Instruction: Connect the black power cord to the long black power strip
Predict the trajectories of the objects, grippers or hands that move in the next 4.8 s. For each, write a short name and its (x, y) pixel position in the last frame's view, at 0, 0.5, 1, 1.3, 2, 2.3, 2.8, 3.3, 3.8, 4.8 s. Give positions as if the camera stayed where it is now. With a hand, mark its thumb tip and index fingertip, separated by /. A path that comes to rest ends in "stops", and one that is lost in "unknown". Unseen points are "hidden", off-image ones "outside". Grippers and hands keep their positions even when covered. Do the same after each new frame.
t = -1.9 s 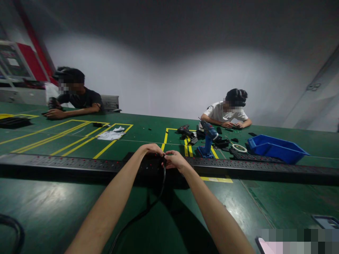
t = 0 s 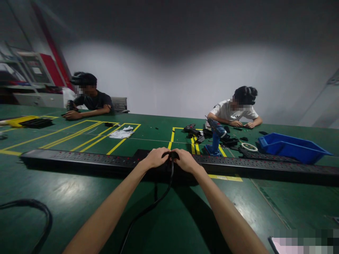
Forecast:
right hand: (175, 158)/(172, 153) (175, 159)/(172, 152) (170, 156)/(171, 153) (170, 161)/(175, 156) (172, 162)/(174, 165) (173, 155)/(175, 162) (173, 155)/(175, 161) (172, 161)/(175, 167) (175, 150)/(176, 156) (171, 157)/(172, 154)

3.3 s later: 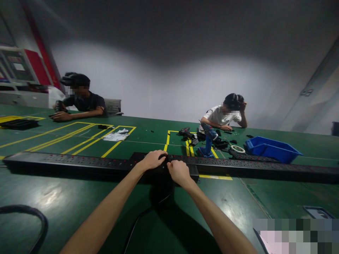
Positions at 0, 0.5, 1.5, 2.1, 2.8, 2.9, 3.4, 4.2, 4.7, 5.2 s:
black power cord with plug: (169, 194) (168, 185) (169, 191) (170, 192) (169, 190) (169, 190) (169, 190) (173, 195) (163, 210) (165, 207)
right hand: (169, 162)/(172, 168) (171, 152)/(173, 157) (167, 158)/(169, 156) (167, 157)/(168, 155) (171, 162)/(167, 154) (171, 161)/(166, 155) (171, 159)/(167, 156) (172, 166)/(168, 159) (154, 194)/(149, 187) (181, 164)/(172, 162)

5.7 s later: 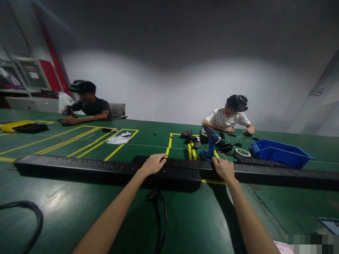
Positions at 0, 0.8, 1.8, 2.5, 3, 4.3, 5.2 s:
black power cord with plug: (165, 213) (165, 213) (165, 213) (165, 213) (165, 213) (162, 198) (167, 196)
left hand: (166, 159)/(168, 155) (166, 158)/(162, 158) (164, 159)/(162, 157) (165, 159)/(168, 158) (164, 159)/(166, 159) (158, 158)/(163, 156) (163, 157)/(165, 154)
right hand: (213, 158)/(215, 163) (209, 157)/(209, 164) (208, 157)/(210, 164) (208, 156)/(209, 163) (203, 155)/(202, 155) (165, 167)/(167, 158) (169, 163)/(170, 157)

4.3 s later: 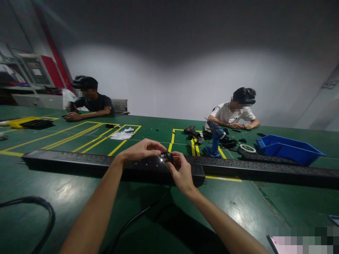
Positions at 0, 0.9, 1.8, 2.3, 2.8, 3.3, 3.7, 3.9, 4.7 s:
black power cord with plug: (166, 194) (171, 192) (179, 191) (173, 188) (167, 188) (164, 187) (163, 187) (166, 188) (168, 189)
left hand: (161, 154)/(167, 152) (167, 152)/(168, 150) (173, 152)/(180, 144) (173, 156)/(176, 146) (176, 157)/(176, 151) stops
right hand: (169, 162)/(171, 154) (173, 159)/(174, 153) (182, 151)/(181, 146) (192, 154)/(188, 144) (192, 158)/(187, 154) (190, 158)/(185, 157) stops

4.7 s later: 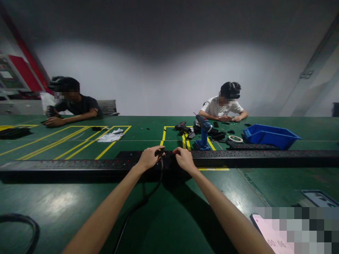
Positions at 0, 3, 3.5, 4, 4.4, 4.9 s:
right hand: (178, 154)/(173, 153) (164, 153)/(157, 143) (166, 156)/(160, 143) (174, 154)/(166, 141) (179, 152)/(175, 148) (178, 152)/(174, 150)

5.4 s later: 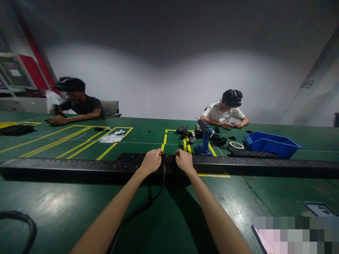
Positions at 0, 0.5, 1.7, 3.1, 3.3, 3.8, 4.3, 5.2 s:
right hand: (179, 155)/(176, 153) (177, 156)/(176, 154) (172, 157)/(170, 154) (165, 162)/(163, 153) (163, 162)/(162, 153) (164, 160)/(163, 152) (166, 159)/(163, 154) (167, 159)/(163, 154)

